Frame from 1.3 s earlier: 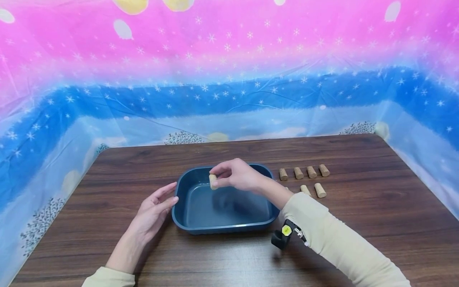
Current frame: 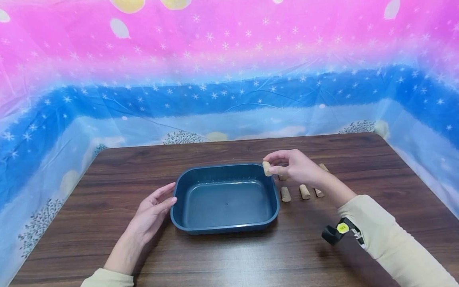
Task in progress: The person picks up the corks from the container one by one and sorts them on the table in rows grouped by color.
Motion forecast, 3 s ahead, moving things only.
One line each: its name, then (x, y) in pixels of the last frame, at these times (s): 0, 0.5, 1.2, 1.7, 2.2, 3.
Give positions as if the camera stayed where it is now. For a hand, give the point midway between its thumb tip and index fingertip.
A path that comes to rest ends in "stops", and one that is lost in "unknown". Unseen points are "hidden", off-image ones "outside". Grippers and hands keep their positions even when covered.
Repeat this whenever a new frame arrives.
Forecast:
light beige cork: (267, 168) (293, 171) (326, 181) (331, 186) stops
right hand: (261, 164) (285, 166) (316, 176) (321, 180) stops

